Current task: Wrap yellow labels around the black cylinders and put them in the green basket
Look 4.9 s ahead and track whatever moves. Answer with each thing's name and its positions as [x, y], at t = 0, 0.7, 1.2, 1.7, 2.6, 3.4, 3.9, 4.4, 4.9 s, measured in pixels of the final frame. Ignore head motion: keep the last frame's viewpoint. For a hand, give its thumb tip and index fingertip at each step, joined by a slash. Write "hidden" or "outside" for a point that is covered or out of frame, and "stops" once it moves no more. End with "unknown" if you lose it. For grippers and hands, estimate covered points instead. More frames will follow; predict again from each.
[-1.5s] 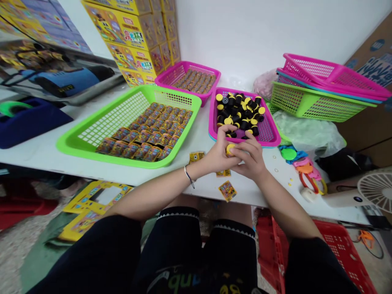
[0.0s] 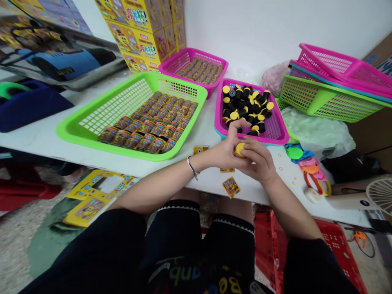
black cylinder with yellow cap: [240, 149] [241, 139] hidden hidden hidden hidden hidden hidden hidden
black cylinder with yellow cap: hidden hidden hidden [257, 125] [269, 116] [266, 126] [263, 126] [261, 126] [252, 128]
yellow printed label: [231, 187] [231, 187] [231, 187] [231, 187] [261, 134] [249, 134] [248, 135] [245, 131] [240, 130]
left hand: [250, 166]/[254, 128] [248, 150]/[245, 137] [181, 117]/[179, 114] [192, 115]/[190, 101] [265, 142]/[271, 125] [247, 134]/[253, 117] [248, 133]/[253, 112] [255, 137]/[232, 96] [253, 142]/[248, 109]
right hand: [238, 165]/[240, 154] [237, 154]/[249, 143] [241, 133]/[242, 125] [253, 120]/[252, 125] [268, 126]/[269, 115] [271, 129]/[268, 115] [267, 130]/[265, 117] [264, 134]/[269, 125] [255, 137]/[260, 129]

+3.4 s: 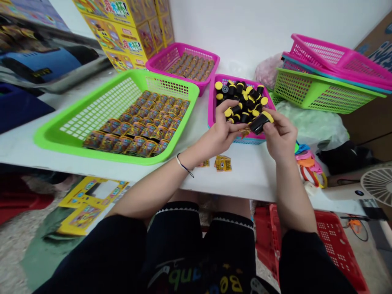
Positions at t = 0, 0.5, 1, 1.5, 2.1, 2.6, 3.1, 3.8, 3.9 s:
black cylinder with yellow cap: [260, 123] [257, 123] [255, 123] [246, 125] [248, 132] [243, 128] [235, 136] [233, 146] [232, 148]
yellow printed label: [244, 131] [243, 132] [239, 129] [234, 128] [235, 134] [238, 136] [233, 142] hidden hidden
left hand: [241, 132]/[246, 114] [242, 131]/[246, 108] [249, 134]/[223, 92] [247, 139]/[240, 105] [248, 144]/[242, 108] [241, 125]/[234, 103] [250, 149]/[244, 118] [249, 162]/[249, 126] unknown
right hand: [265, 125]/[262, 111] [261, 127]/[259, 113] [258, 130]/[263, 121] [249, 135]/[254, 126] [249, 139]/[250, 124] [237, 144]/[248, 121] [231, 151]/[235, 134] [233, 160]/[231, 155] [234, 162]/[230, 160]

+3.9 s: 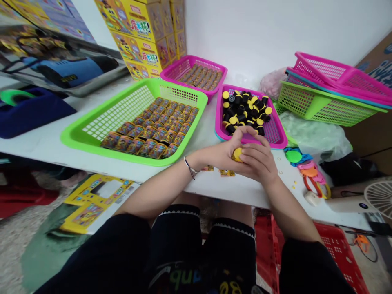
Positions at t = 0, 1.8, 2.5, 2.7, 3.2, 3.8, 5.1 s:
black cylinder with yellow cap: hidden hidden [262, 114] [273, 119] [262, 134] [268, 129] [257, 141]
yellow printed label: [227, 173] [229, 168] [235, 143] [253, 121] [242, 141] [242, 139] [241, 143]
right hand: [239, 168]/[236, 166] [251, 136]/[256, 129] [256, 118]/[261, 110] [266, 124]/[274, 116] [265, 141]/[266, 129] [276, 134]/[273, 127] [254, 148]/[258, 135]

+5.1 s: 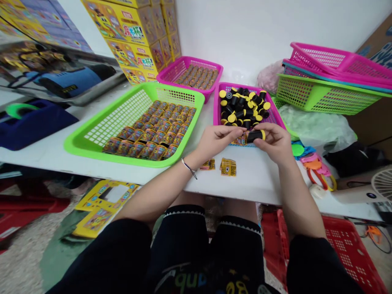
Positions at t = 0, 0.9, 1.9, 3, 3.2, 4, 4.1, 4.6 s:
black cylinder with yellow cap: [255, 136] [244, 140] [235, 142] hidden hidden hidden hidden hidden
yellow printed label: [239, 139] [236, 141] [232, 146] hidden hidden hidden hidden hidden
black cylinder with yellow cap: hidden hidden hidden hidden hidden [246, 113] [253, 111] [272, 114]
yellow printed label: [228, 167] [228, 167] [228, 167] [228, 167] [228, 167] [227, 189] [226, 188] [249, 126]
left hand: [244, 133]/[244, 132] [246, 147]/[244, 137] [246, 153]/[245, 124] [163, 121]/[160, 116] [164, 129]/[161, 124] [224, 202]/[230, 195] [222, 202]/[232, 194] [250, 135]/[251, 120]
right hand: [253, 143]/[256, 130] [255, 133]/[248, 125] [232, 155]/[234, 143] [248, 130]/[248, 127] [250, 118]/[248, 118] [242, 116]/[239, 110] [252, 115]/[248, 108] [269, 120]/[281, 105]

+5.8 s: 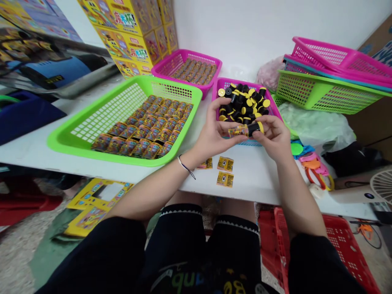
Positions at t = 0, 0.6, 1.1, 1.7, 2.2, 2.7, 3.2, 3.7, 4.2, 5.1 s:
black cylinder with yellow cap: [255, 128] [243, 124] [237, 135] [233, 140] [233, 141] hidden hidden hidden hidden hidden
yellow printed label: [239, 131] [234, 129] [236, 141] [231, 142] [227, 142] hidden hidden hidden hidden hidden
black cylinder with yellow cap: hidden hidden hidden hidden hidden hidden [239, 107] [257, 123] [265, 119] [255, 123]
yellow printed label: [225, 179] [225, 179] [225, 179] [225, 179] [225, 179] [225, 179] [225, 179] [223, 187] [245, 132] [241, 130]
left hand: [249, 138]/[231, 100] [245, 135]/[229, 101] [248, 148]/[243, 119] [242, 151]/[244, 117] [244, 150]/[241, 141] [151, 115]/[138, 113] [148, 111]/[144, 109] [224, 208]/[231, 196] [252, 135]/[248, 131] [242, 134]/[233, 105]
right hand: [252, 136]/[255, 122] [244, 141]/[251, 120] [231, 148]/[238, 135] [227, 155]/[229, 144] [230, 149]/[232, 142] [235, 121]/[236, 118] [233, 112]/[238, 103] [252, 123]/[256, 115] [259, 120]/[271, 103] [259, 124]/[251, 123]

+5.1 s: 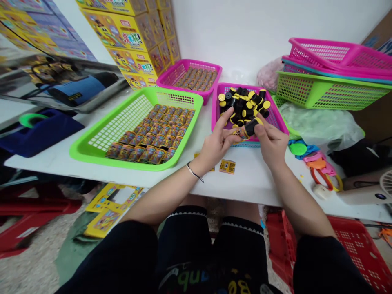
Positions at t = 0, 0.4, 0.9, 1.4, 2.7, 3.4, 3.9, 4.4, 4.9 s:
black cylinder with yellow cap: [253, 126] [243, 131] [239, 130] [232, 139] [130, 104] hidden hidden hidden hidden
yellow printed label: [241, 132] [233, 137] [232, 133] [231, 144] hidden hidden hidden hidden hidden
black cylinder with yellow cap: hidden hidden hidden hidden hidden hidden [252, 114] [261, 125] [266, 119]
yellow printed label: [227, 167] [227, 167] [227, 167] [227, 167] [227, 167] [227, 167] [230, 174] [229, 176] [247, 128]
left hand: [241, 137]/[231, 109] [247, 140]/[227, 102] [243, 136]/[224, 101] [247, 146]/[234, 113] [148, 113]/[136, 108] unknown
right hand: [256, 127]/[249, 125] [249, 136]/[244, 122] [233, 148]/[237, 126] [230, 151]/[232, 134] [249, 125]/[247, 123] [229, 132]/[231, 125] [247, 116]/[243, 113] [258, 124]/[255, 117] [263, 121]/[267, 110]

